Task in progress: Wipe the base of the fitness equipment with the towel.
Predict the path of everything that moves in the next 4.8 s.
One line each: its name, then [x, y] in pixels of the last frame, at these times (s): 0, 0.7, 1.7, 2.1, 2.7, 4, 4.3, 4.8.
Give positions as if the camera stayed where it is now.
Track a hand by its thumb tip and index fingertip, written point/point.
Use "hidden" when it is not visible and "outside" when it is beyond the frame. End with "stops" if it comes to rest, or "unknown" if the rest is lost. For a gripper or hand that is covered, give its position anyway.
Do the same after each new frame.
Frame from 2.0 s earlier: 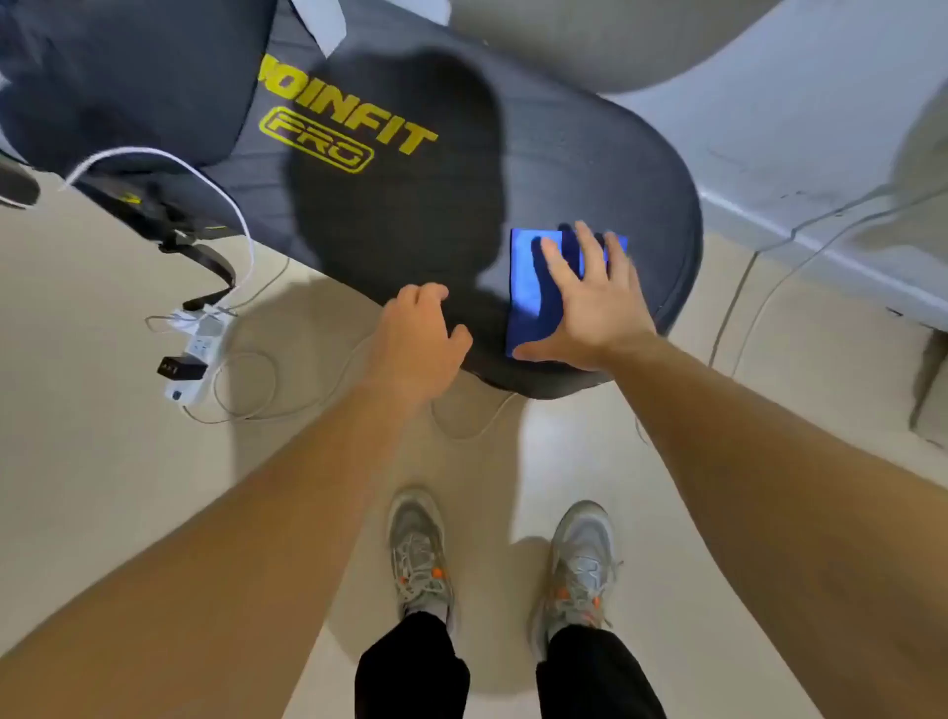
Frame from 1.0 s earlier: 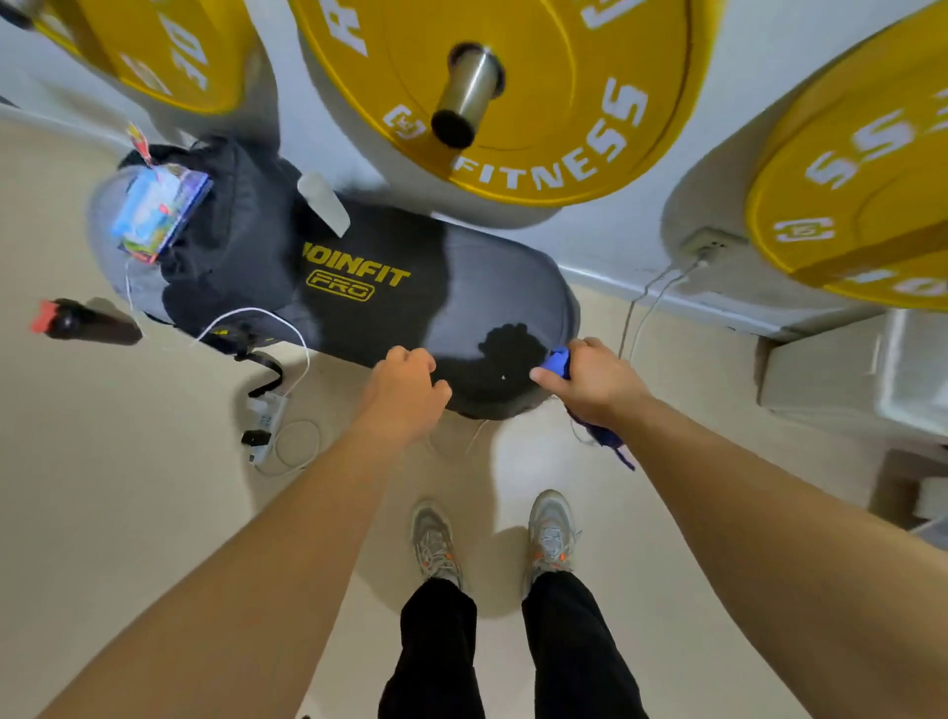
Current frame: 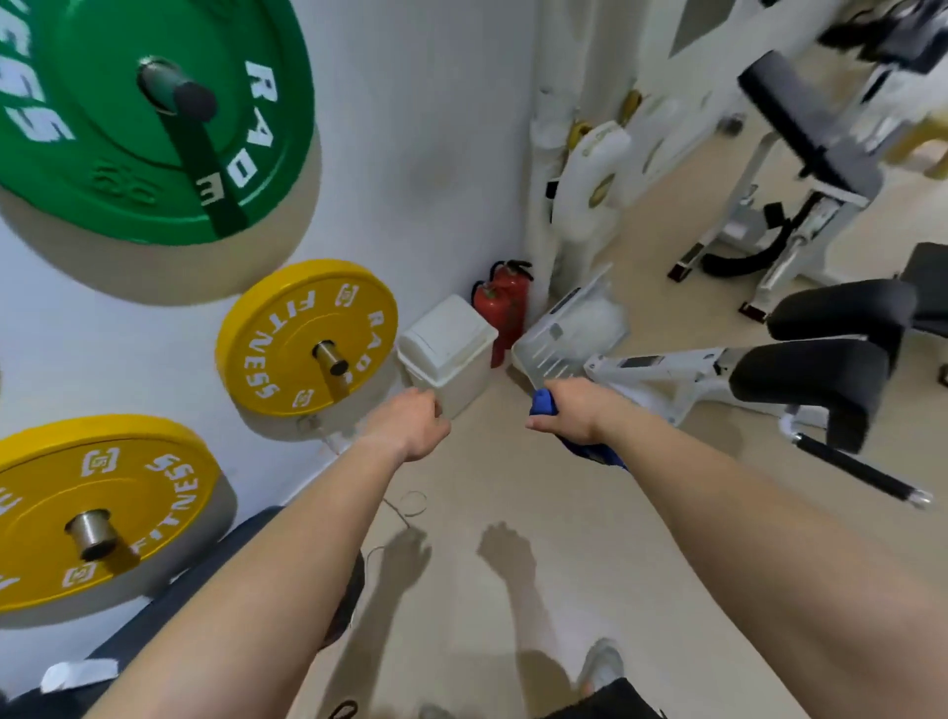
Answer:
blue towel: [570, 426] [878, 388] [733, 300] [711, 352] [707, 354] [668, 357] [655, 358] [636, 361]
left hand: [445, 418]/[436, 416] [754, 335]/[740, 326] [678, 290]/[673, 291] [645, 342]/[648, 333] [689, 354]/[696, 350] [654, 365]/[659, 359] [644, 359]/[647, 354] [626, 366]/[627, 357]
right hand: [526, 422]/[554, 412] [835, 363]/[861, 366] [724, 297]/[733, 300] [686, 352]/[697, 343] [703, 355]/[711, 351] [662, 363]/[673, 358] [650, 357]/[661, 355] [631, 360]/[636, 356]

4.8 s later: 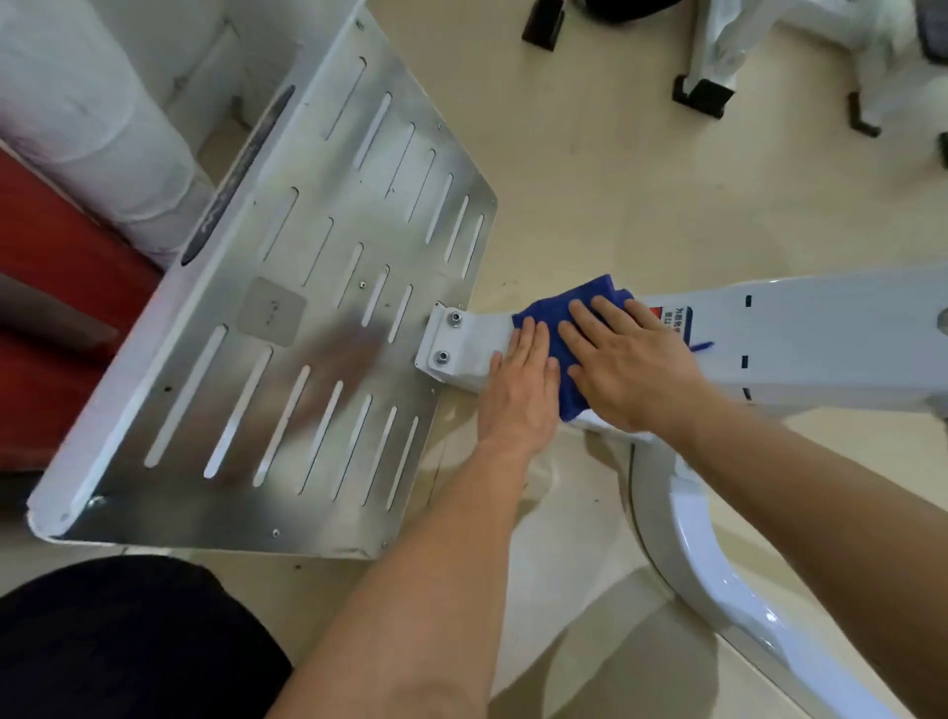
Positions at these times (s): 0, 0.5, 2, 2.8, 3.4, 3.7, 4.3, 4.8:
blue towel: [575, 341] [505, 336] [547, 351] [529, 364] [528, 366] [529, 365] [553, 361] [573, 368]
left hand: [544, 359]/[535, 322] [491, 349]/[480, 320] [524, 390]/[505, 355] [519, 366]/[524, 327] [520, 355]/[521, 319] [513, 368]/[531, 325] [543, 368]/[563, 323] [554, 372]/[579, 322]
right hand: [573, 358]/[568, 319] [500, 341]/[495, 311] [573, 401]/[538, 351] [513, 458]/[526, 397] [507, 393]/[521, 374] [528, 381]/[552, 368] [554, 382]/[576, 372] [572, 383]/[567, 371]

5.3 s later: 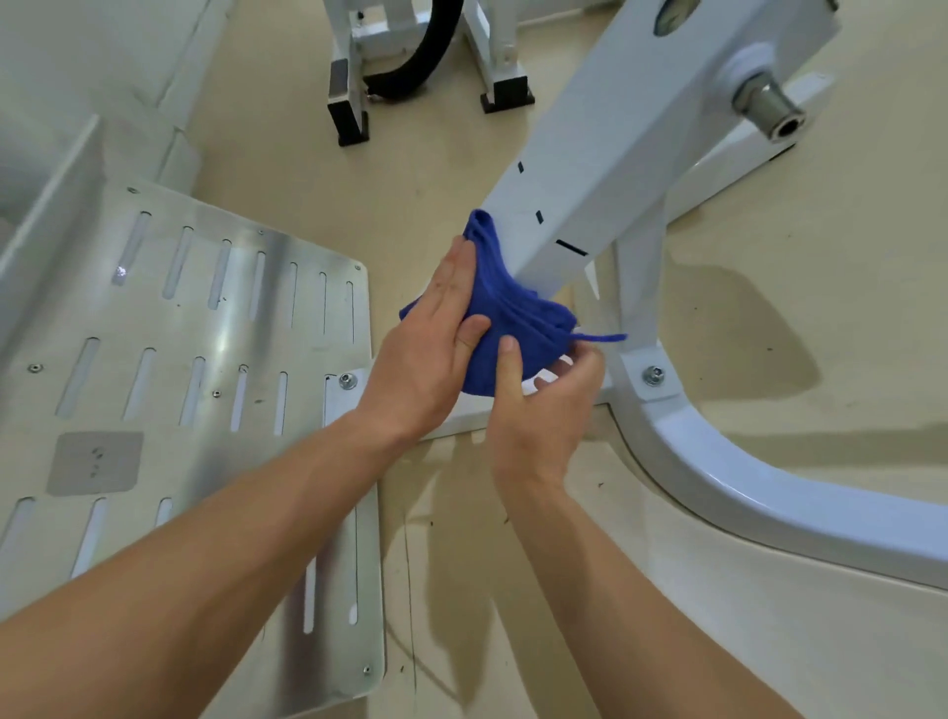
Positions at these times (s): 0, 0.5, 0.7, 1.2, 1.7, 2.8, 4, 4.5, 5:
blue towel: [504, 317] [480, 311] [509, 281] [495, 292] [644, 148] [782, 47] outside outside outside
left hand: [473, 309]/[466, 233] [466, 310]/[458, 246] [497, 265]/[485, 197] [488, 303]/[472, 221] [626, 148]/[605, 33] [743, 40]/outside outside outside outside
right hand: [508, 336]/[550, 330] [514, 321]/[490, 318] [550, 280]/[514, 311] [519, 300]/[495, 319] [673, 173]/[668, 193] [818, 79]/[843, 95] outside outside outside

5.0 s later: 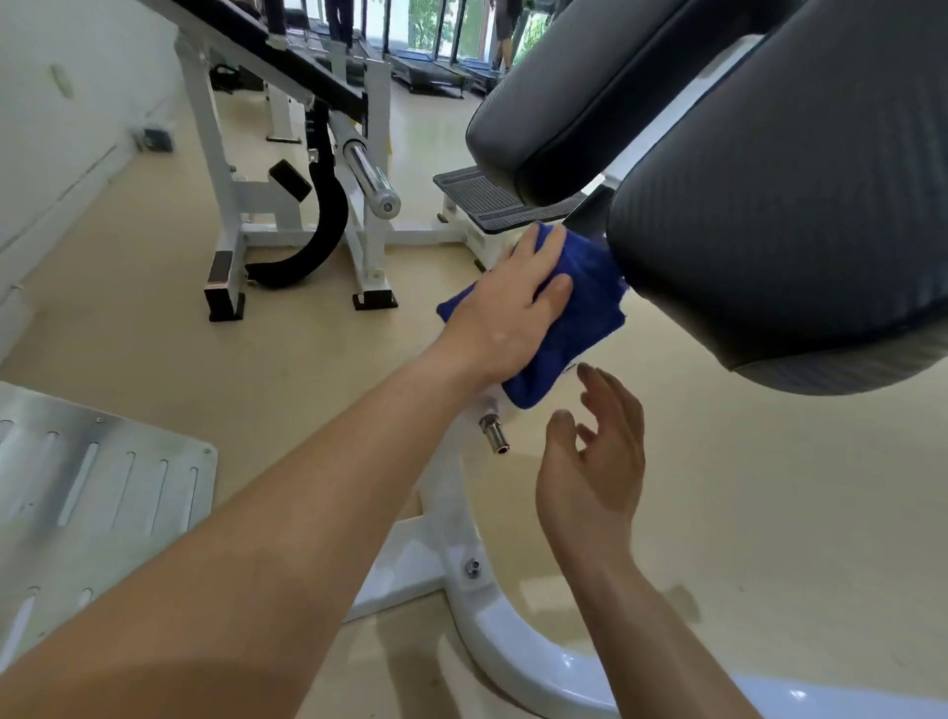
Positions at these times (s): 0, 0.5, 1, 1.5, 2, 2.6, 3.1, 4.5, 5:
blue towel: [560, 308] [433, 408] [413, 451] [379, 538] [472, 478] [462, 487] [462, 455] [461, 569] [471, 571]
left hand: [561, 275]/[556, 224] [418, 398]/[437, 375] [405, 474]/[399, 412] [380, 603]/[378, 518] [382, 598]/[395, 602] [375, 610]/[387, 613] [404, 609]/[413, 614] [450, 526]/[452, 522] [423, 578]/[425, 554]
right hand: [567, 410]/[582, 359] [516, 437]/[525, 384] [489, 526]/[490, 481] [383, 559]/[369, 536] [473, 468]/[468, 445] [465, 491]/[467, 443] [452, 464]/[466, 420] [469, 584]/[452, 568] [501, 534]/[509, 525]

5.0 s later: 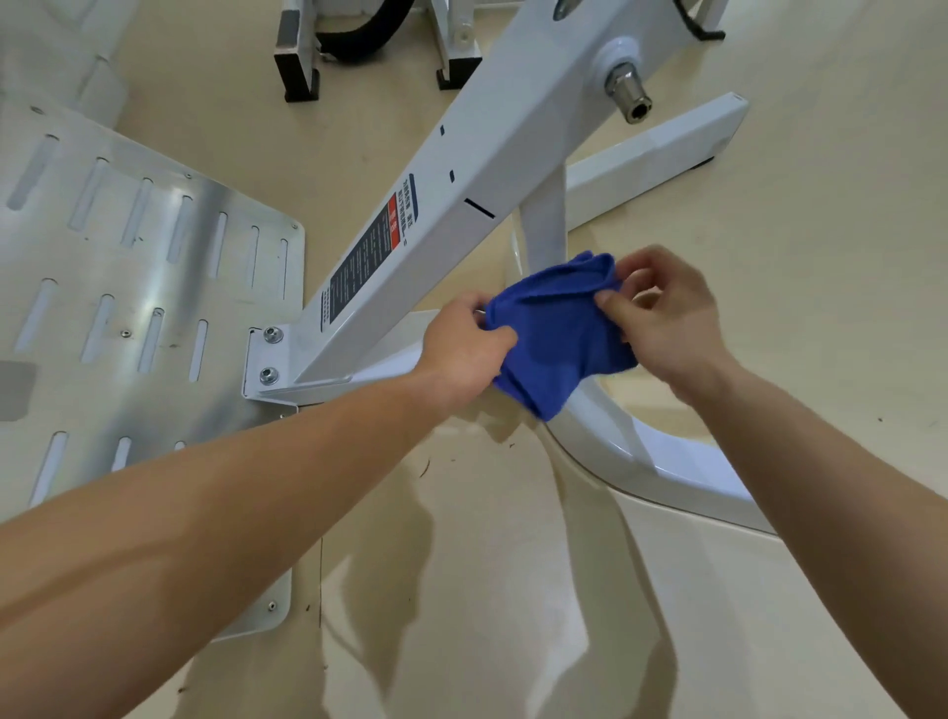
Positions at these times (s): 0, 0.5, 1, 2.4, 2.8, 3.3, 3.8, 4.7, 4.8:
blue towel: [560, 329] [563, 256] [545, 221] [568, 365] [577, 392] [572, 384] [610, 432] [585, 435] [567, 426]
left hand: [505, 332]/[509, 310] [585, 303]/[569, 289] [527, 233]/[536, 222] [552, 354]/[550, 369] [570, 397]/[549, 362] [556, 381]/[556, 377] [606, 440]/[582, 425] [566, 419]/[562, 442] [547, 412]/[548, 420]
right hand: [602, 290]/[614, 279] [597, 216]/[609, 205] [566, 197]/[579, 199] [590, 337]/[594, 333] [606, 369]/[596, 350] [586, 365]/[583, 380] [636, 418]/[653, 443] [599, 414]/[598, 395] [576, 425]/[577, 367]

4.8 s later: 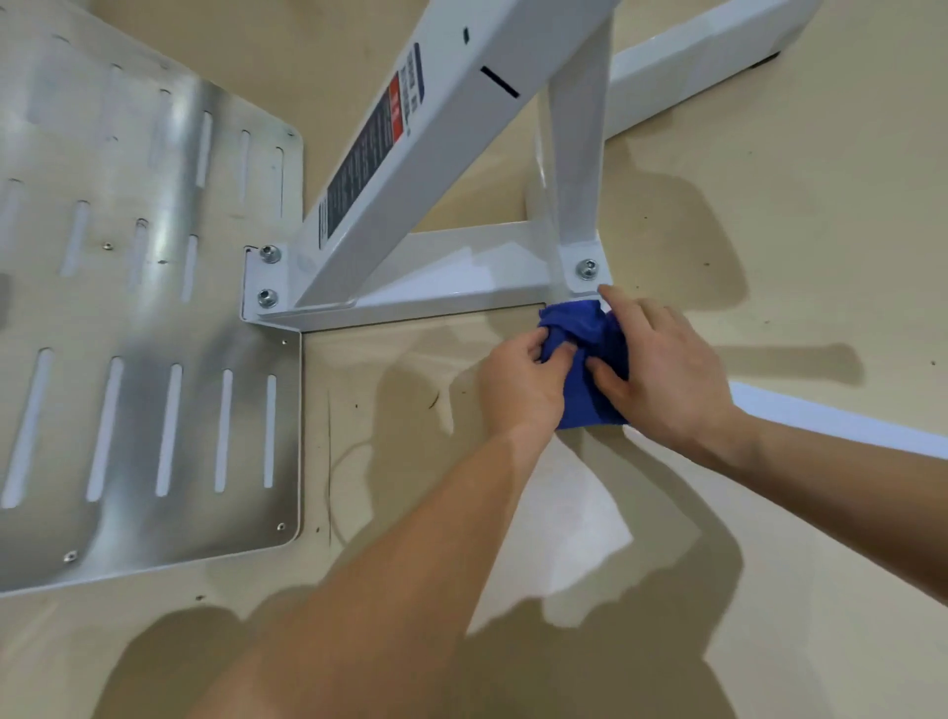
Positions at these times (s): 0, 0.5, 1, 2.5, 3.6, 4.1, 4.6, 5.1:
blue towel: [587, 359] [467, 250] [413, 294] [336, 365] [317, 338] [347, 329] [343, 325] [478, 302]
left hand: [566, 343]/[567, 351] [426, 339]/[407, 353] [319, 357]/[330, 357] [315, 364]/[303, 385] [290, 316]/[258, 306] [336, 329]/[310, 313] [327, 331]/[306, 322] [470, 304]/[462, 321]
right hand: [597, 358]/[602, 293] [484, 256]/[474, 214] [417, 298]/[412, 253] [346, 371]/[353, 324] [333, 362]/[344, 360] [377, 326]/[368, 322] [347, 324]/[350, 334] [500, 301]/[495, 318]

